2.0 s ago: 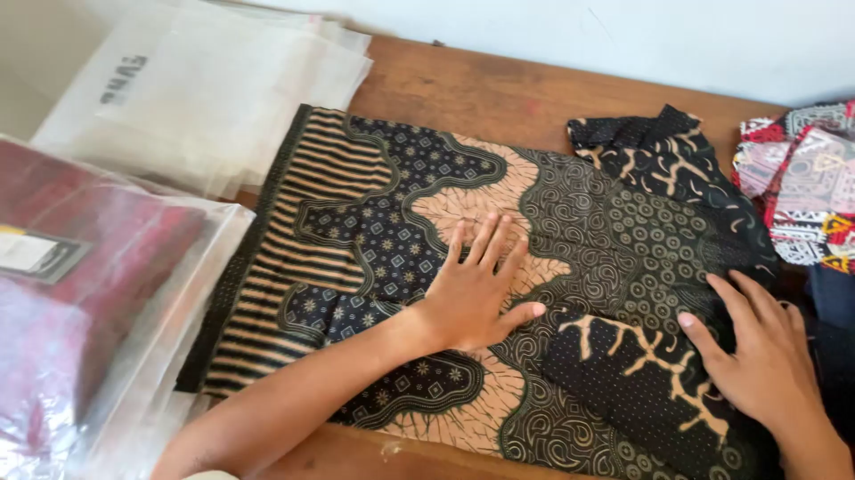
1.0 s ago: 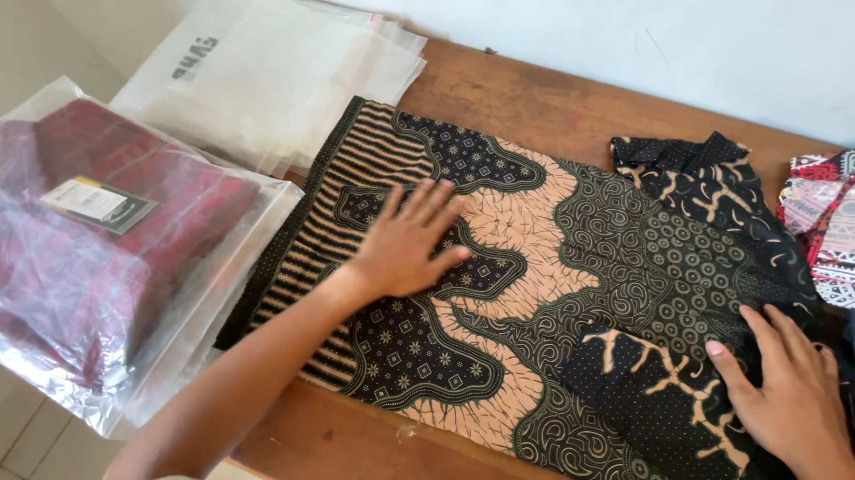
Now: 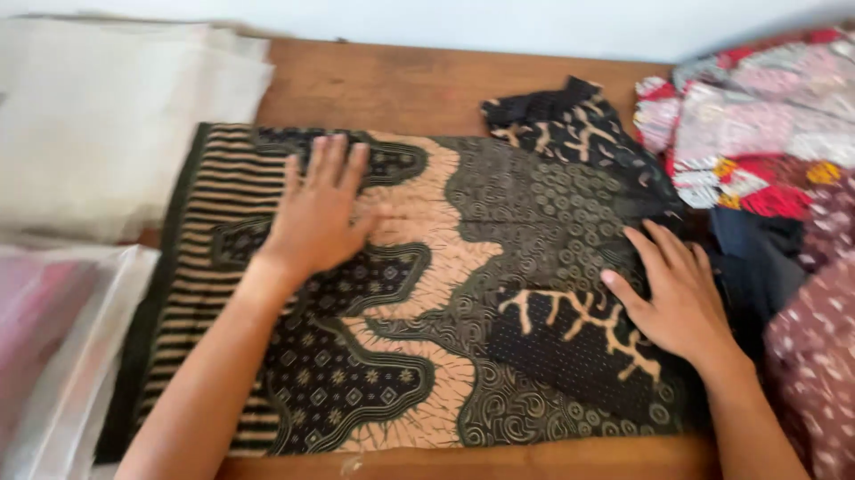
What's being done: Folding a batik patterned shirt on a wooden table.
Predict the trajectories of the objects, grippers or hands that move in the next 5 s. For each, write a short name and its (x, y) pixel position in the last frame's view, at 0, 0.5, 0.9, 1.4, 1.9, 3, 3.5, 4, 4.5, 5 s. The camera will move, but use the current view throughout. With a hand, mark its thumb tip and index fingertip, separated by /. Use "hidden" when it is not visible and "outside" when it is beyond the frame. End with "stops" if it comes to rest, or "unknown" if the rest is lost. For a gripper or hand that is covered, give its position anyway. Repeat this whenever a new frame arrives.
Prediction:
left hand: (383, 206)/(357, 143) (608, 250)/(615, 193) (614, 247)/(615, 191) (610, 243)/(607, 183) (600, 237)/(595, 177) (292, 190)/(251, 146) (322, 181)/(299, 141) (312, 169)/(272, 123) (301, 169)/(276, 131) (321, 177)/(286, 137)
right hand: (612, 278)/(634, 231) (626, 279)/(652, 228) (629, 278)/(653, 228) (639, 277)/(665, 229) (634, 283)/(645, 233) (624, 291)/(641, 239) stops

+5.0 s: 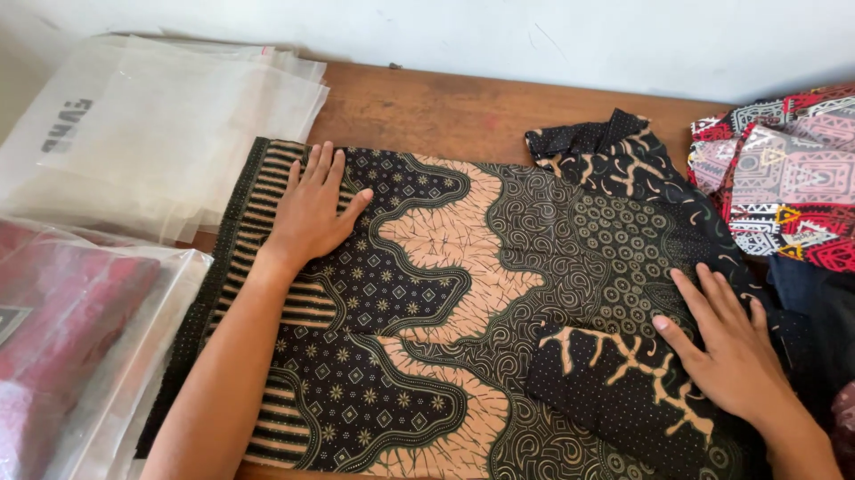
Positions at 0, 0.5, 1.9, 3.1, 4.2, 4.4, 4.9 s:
left hand: (366, 193)/(335, 153) (376, 203)/(364, 158) (392, 220)/(381, 170) (572, 277)/(578, 218) (471, 231)/(464, 181) (441, 228)/(426, 177) (355, 179)/(363, 139)
right hand: (666, 326)/(682, 275) (660, 324)/(676, 274) (669, 315)/(695, 271) (664, 313)/(689, 273) (661, 316)/(688, 266) (657, 315)/(693, 266) (629, 318)/(621, 264)

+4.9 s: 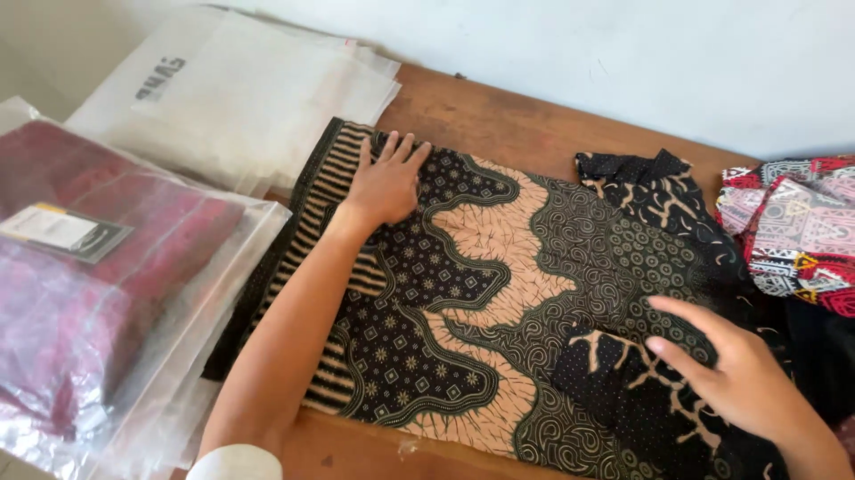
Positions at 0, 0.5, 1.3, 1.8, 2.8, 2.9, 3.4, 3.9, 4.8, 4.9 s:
black and tan batik shirt: (501, 304) (506, 310) (501, 314) (514, 335) (493, 352) (493, 353) (499, 306) (503, 300) stops
left hand: (410, 177)/(423, 143) (420, 180)/(444, 127) (378, 158)/(381, 147) (332, 177)/(329, 173) (336, 220)/(324, 217) (331, 224)/(327, 216) (348, 145)/(335, 112) (599, 421)/(621, 383) (597, 355)/(619, 354) (602, 339)/(621, 343)
right hand: (657, 349)/(654, 298) (646, 222)/(642, 187) (709, 188)/(717, 183) (755, 283)/(769, 274) (703, 318)/(699, 300) (703, 325)/(699, 315) (725, 269)/(725, 267) (676, 398)/(695, 395) (710, 419)/(713, 398) (699, 420)/(711, 398)

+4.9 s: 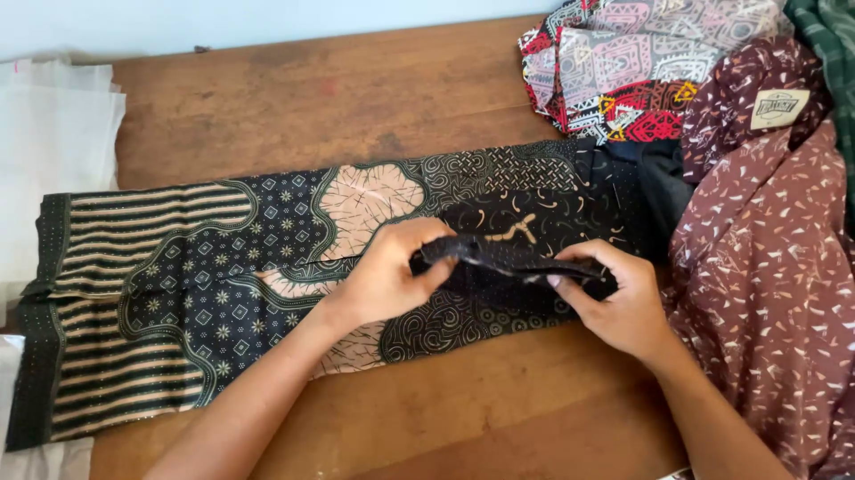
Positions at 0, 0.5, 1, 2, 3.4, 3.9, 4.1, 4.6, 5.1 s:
left hand: (444, 262)/(458, 259) (448, 228)/(448, 234) (449, 256)/(448, 226) (457, 256)/(465, 225) (451, 243)/(459, 215) (447, 241)/(454, 230) (450, 242)/(453, 225) (462, 249)/(455, 208) (482, 283)/(480, 234)
right hand: (556, 285)/(555, 264) (569, 243)/(567, 258) (551, 265)/(554, 247) (553, 267)/(554, 234) (565, 252)/(566, 225) (567, 245)/(568, 227) (572, 247)/(561, 231) (565, 240)/(569, 213) (547, 256)/(548, 218)

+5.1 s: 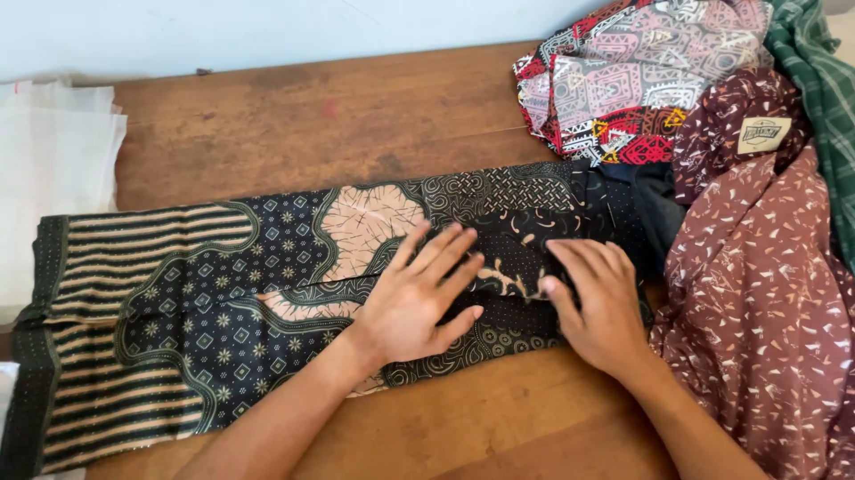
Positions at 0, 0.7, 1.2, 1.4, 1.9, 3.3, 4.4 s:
left hand: (484, 309)/(481, 259) (477, 296)/(475, 270) (482, 318)/(493, 274) (483, 321)/(502, 274) (481, 313)/(508, 274) (473, 309)/(477, 256) (456, 290)/(454, 232)
right hand: (546, 280)/(546, 242) (536, 315)/(534, 298) (535, 328)/(535, 308) (563, 322)/(560, 294) (546, 316)/(547, 311) (512, 343)/(503, 270) (509, 350)/(499, 287)

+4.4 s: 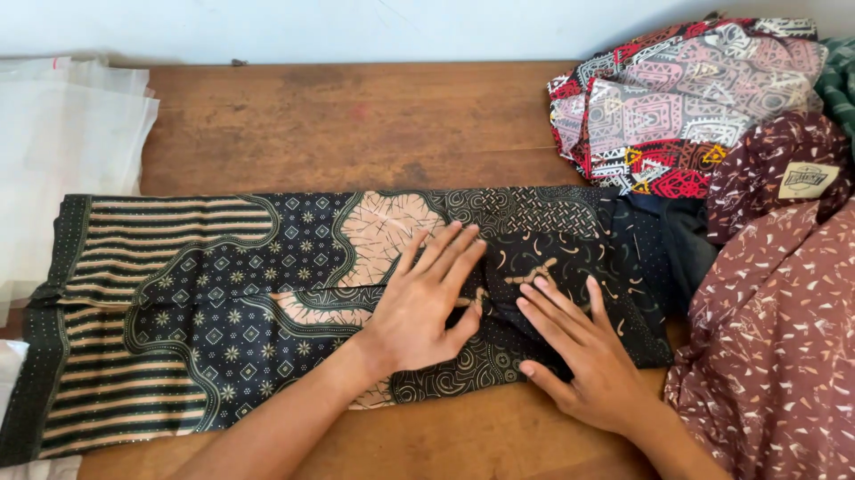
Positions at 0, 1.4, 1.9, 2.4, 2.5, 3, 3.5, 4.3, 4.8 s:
left hand: (476, 302)/(480, 242) (487, 311)/(475, 243) (489, 320)/(487, 261) (485, 320)/(482, 256) (484, 319)/(481, 253) (474, 323)/(481, 256) (369, 288)/(349, 218) (156, 245)/(53, 213) (302, 297)/(280, 226)
right hand: (523, 367)/(519, 302) (520, 362)/(517, 299) (520, 359)/(518, 301) (513, 360)/(508, 305) (513, 359)/(507, 303) (510, 362)/(508, 295) (514, 359)/(507, 296) (515, 348)/(508, 287) (504, 352)/(507, 282)

